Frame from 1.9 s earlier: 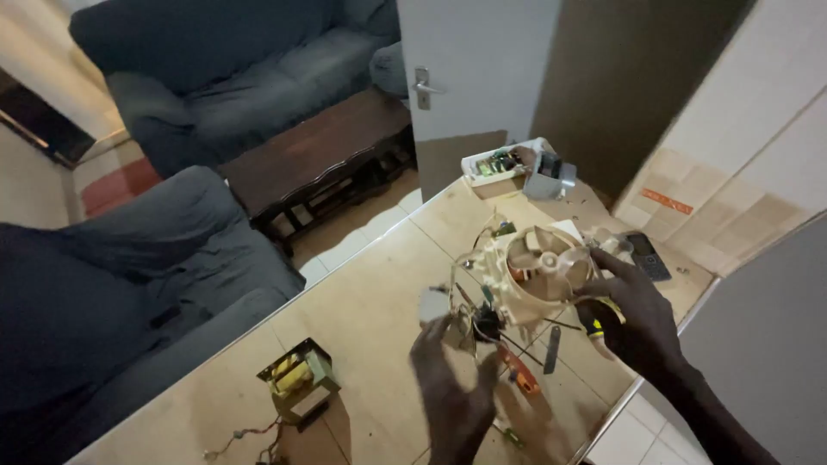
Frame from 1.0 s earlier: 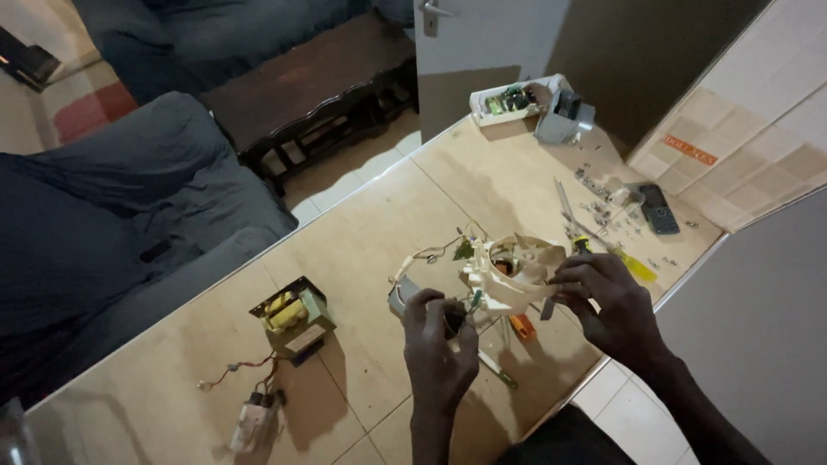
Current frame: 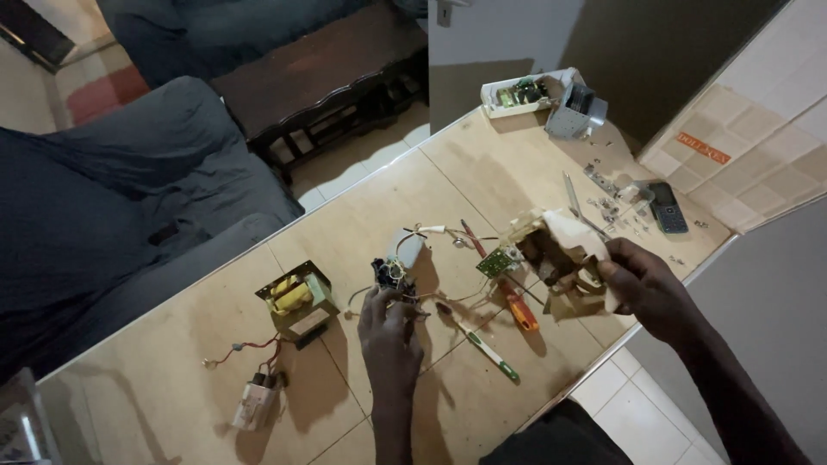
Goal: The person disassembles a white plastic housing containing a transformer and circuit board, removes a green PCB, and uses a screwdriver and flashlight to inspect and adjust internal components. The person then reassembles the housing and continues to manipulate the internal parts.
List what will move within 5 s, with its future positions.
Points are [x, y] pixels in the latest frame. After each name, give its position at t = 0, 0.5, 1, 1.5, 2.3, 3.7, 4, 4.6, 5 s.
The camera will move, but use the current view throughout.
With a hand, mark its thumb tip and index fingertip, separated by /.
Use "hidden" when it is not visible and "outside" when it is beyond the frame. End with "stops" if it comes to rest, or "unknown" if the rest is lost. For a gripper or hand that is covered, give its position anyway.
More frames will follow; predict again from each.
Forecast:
white plastic fan housing with motor: [562, 262] [517, 309] [422, 395] [420, 388] [410, 376] [415, 387] [402, 390] stops
black plastic part with tangled wires: [392, 278] [400, 259] stops
small green circuit board: [494, 264] hidden hidden hidden [433, 345] [424, 344] [429, 349] [441, 354] [443, 351]
left hand: [404, 324]/[414, 314] [419, 314]/[397, 288] [369, 382]/[413, 360] [373, 388]/[408, 349] [442, 402]/[447, 372] [371, 408]/[365, 397] [356, 400]/[358, 385] [359, 384]/[360, 382] [358, 380]/[362, 379]
right hand: [605, 269]/[598, 273] [552, 349]/[580, 341] [444, 462]/[423, 441] [445, 340]/[425, 319] [451, 335]/[445, 349] [461, 365]/[445, 348] [454, 377]/[441, 358] [446, 377]/[439, 377] [451, 374]/[446, 373]

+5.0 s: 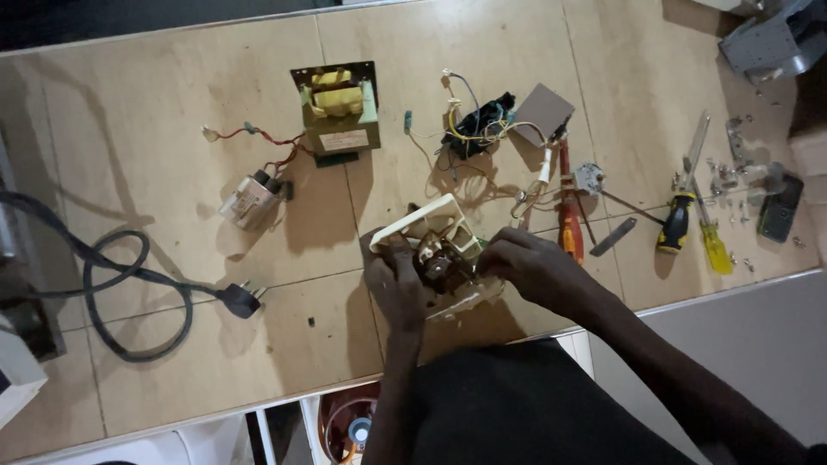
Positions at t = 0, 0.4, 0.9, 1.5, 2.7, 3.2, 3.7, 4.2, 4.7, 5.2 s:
white plastic fan housing with motor: [433, 258] [434, 257] [434, 255] [434, 254] [432, 255] [427, 256] [424, 258] [414, 279] [423, 284] [420, 290]
flat dark metal blade: [612, 236] [612, 236] [612, 236] [612, 236] [612, 236] [612, 236] [616, 236] [613, 236] [627, 231] [624, 225]
left hand: [390, 235]/[391, 234] [387, 230]/[391, 233] [395, 230]/[398, 236] [390, 230]/[396, 236] [392, 232]/[394, 230] [387, 233]/[389, 236] [374, 239]/[376, 245] [363, 275]/[369, 266] [374, 292]/[367, 275] [363, 300]/[376, 300]
right hand: [484, 272]/[480, 268] [483, 262]/[482, 260] [505, 252]/[498, 243] [491, 271]/[481, 264] [482, 270]/[487, 264] [486, 264]/[488, 261] [628, 240]/[639, 237] [619, 237]/[621, 247] [616, 247]/[637, 231] [608, 244]/[645, 225]

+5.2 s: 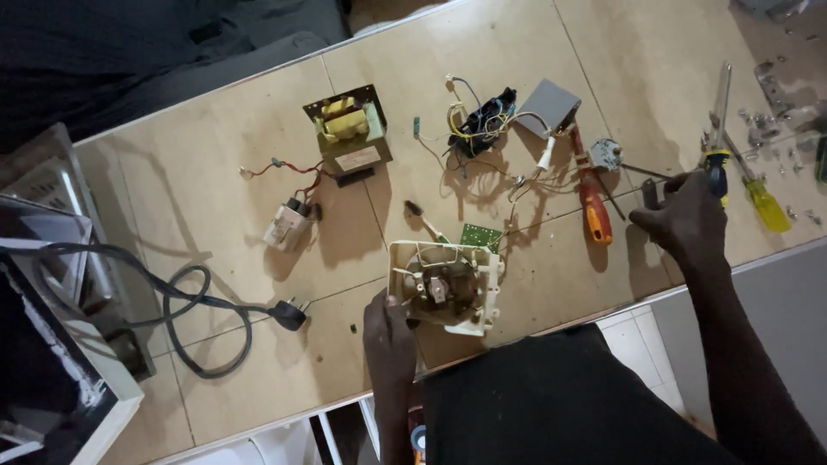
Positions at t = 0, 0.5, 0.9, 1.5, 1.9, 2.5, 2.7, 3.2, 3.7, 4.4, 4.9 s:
white plastic fan housing with motor: [442, 287] [449, 287] [461, 283] [473, 295] [477, 302] [447, 238] [449, 293] [471, 290] [472, 294] [476, 263] [475, 262]
black plastic part with tangled wires: [481, 124] [481, 124] [481, 124] [481, 124] [481, 124] [481, 124] [481, 124] [515, 78] [518, 70] stops
green and white toothbrush: [429, 225] [429, 225] [429, 225] [429, 225] [429, 225] [466, 224] [477, 223] [519, 140] [519, 160] [515, 147] [534, 170]
small grey metal box: [548, 108] [548, 108] [548, 108] [548, 108] [548, 108] [548, 108] [548, 108] [558, 101] [573, 99] stops
left hand: [390, 302]/[402, 301] [397, 302]/[411, 318] [413, 302]/[420, 311] [445, 310]/[431, 311] [429, 287]/[447, 289] [378, 229]/[414, 264] [383, 274]/[420, 310] [415, 269]/[442, 294] [431, 279]/[444, 283] [431, 243]/[426, 255] [419, 263]/[427, 280]
right hand: [630, 218]/[668, 192] [647, 208]/[653, 200] [611, 208]/[605, 215] [526, 279]/[522, 271] [555, 256]/[551, 249] [476, 269]/[488, 259] [494, 248]/[508, 245] [525, 168]/[530, 166] [537, 207]/[547, 206] [508, 163]/[514, 153] [645, 218]/[650, 215]

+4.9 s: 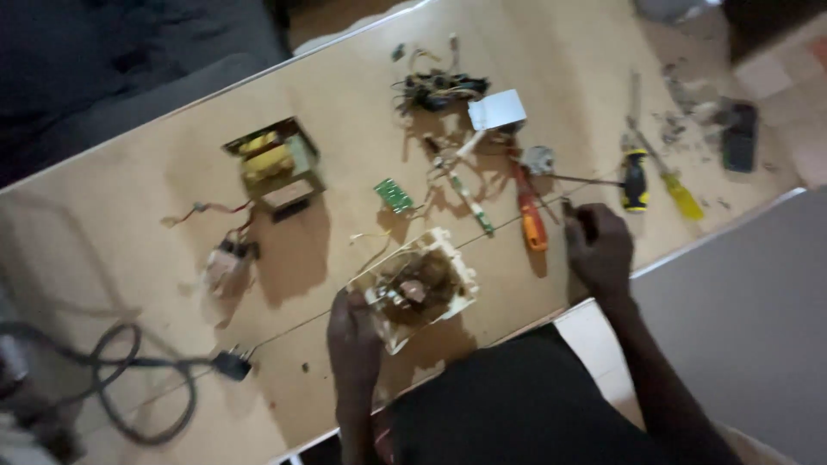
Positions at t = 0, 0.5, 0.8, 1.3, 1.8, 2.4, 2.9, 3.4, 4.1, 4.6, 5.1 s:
white plastic fan housing with motor: [413, 287] [410, 286] [412, 287] [412, 287] [411, 277] [399, 277] [398, 279] [401, 278] [391, 277] [399, 272] [401, 267]
green and white toothbrush: [461, 190] [461, 190] [456, 192] [495, 209] [451, 271] [450, 249] [440, 243] [448, 240] [424, 273] [461, 281] [444, 298]
left hand: [355, 296]/[368, 312] [357, 284]/[366, 301] [358, 291]/[368, 292] [356, 292]/[368, 291] [349, 276]/[359, 278] [338, 271]/[353, 275] [339, 274]/[351, 276] [338, 279]/[351, 277] [337, 273]/[350, 275] [338, 279]/[356, 284] [371, 294]/[359, 291]
right hand: [571, 221]/[575, 218] [564, 214]/[576, 205] [483, 221]/[493, 204] [518, 245]/[523, 241] [465, 282]/[451, 267] [461, 260]/[448, 247] [451, 252]/[440, 238] [457, 251]/[449, 237] [438, 287]/[426, 272] [475, 296]/[465, 279] [454, 330]/[452, 311]

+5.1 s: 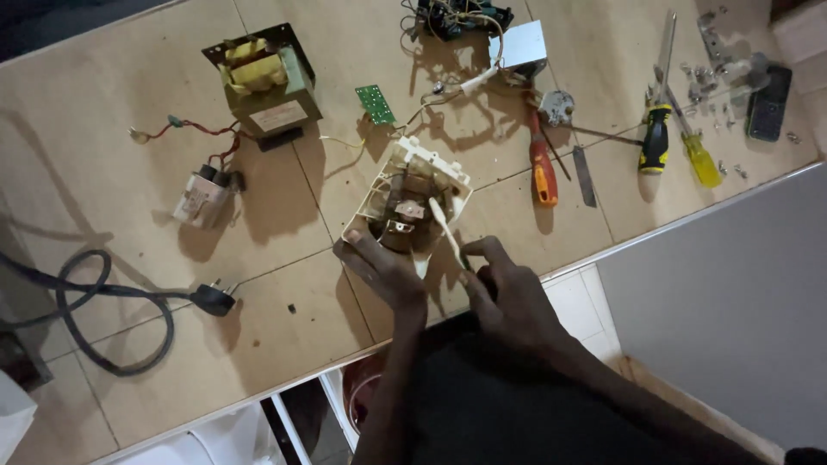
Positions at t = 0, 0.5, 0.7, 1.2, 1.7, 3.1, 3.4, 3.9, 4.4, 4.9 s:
white plastic fan housing with motor: [410, 207] [419, 197] [419, 191] [418, 189] [415, 192] [454, 138] [450, 138] [443, 130] [438, 72] [425, 99]
green and white toothbrush: [454, 243] [458, 224] [451, 231] [452, 203] [455, 232] [624, 125] [624, 133] [587, 140] [578, 155] [583, 154]
left hand: [376, 232]/[362, 229] [371, 216]/[351, 223] [401, 221]/[360, 224] [364, 204]/[347, 210] [357, 212]/[370, 214] [335, 120]/[358, 143] [326, 124]/[358, 137] [326, 126]/[352, 118] [301, 74]/[331, 61] [297, 88]/[330, 91]
right hand: [463, 275]/[462, 256] [457, 254]/[454, 229] [453, 269]/[451, 241] [448, 231]/[444, 211] [459, 269]/[456, 243] [620, 174]/[636, 149] [622, 179]/[635, 151] [590, 180]/[600, 149] [575, 192]/[586, 164] [582, 193]/[592, 166]

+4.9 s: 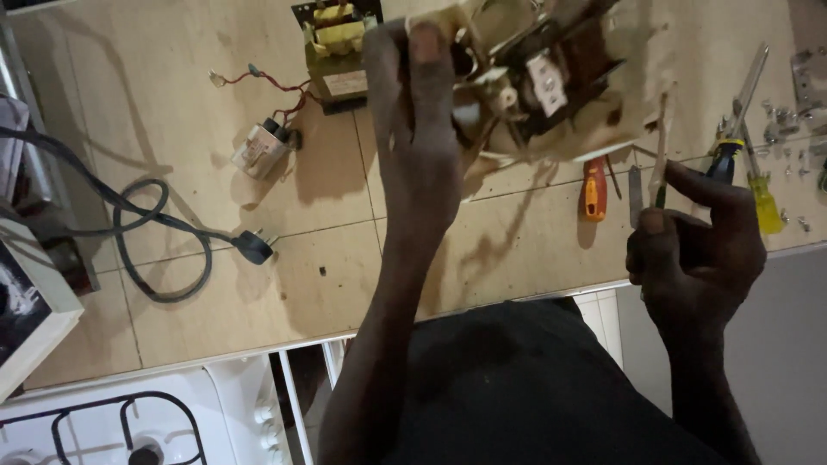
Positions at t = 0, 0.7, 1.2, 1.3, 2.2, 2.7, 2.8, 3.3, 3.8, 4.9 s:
white plastic fan housing with motor: [540, 80] [490, 175] [478, 161] [484, 155] [499, 147] [511, 149] [517, 144] [519, 147] [514, 163] [488, 172]
green and white toothbrush: [660, 171] [646, 159] [635, 154] [631, 159] [627, 163] [637, 152] [643, 148] [648, 146] [645, 147] [581, 229]
left hand: [428, 47]/[443, 59] [412, 157]/[425, 150] [394, 142]/[410, 148] [393, 133]/[410, 138] [415, 122]/[425, 127] [408, 121]/[424, 135] [411, 116]/[430, 131] [408, 115]/[430, 139] [420, 118]/[434, 140] [401, 131]/[410, 169]
right hand: [650, 209]/[667, 184] [640, 205]/[653, 172] [636, 197]/[649, 163] [631, 196]/[647, 163] [632, 202]/[646, 165] [632, 189]/[655, 163] [644, 190]/[660, 160] [638, 192]/[659, 161] [638, 192]/[655, 165] [781, 204]/[767, 206]

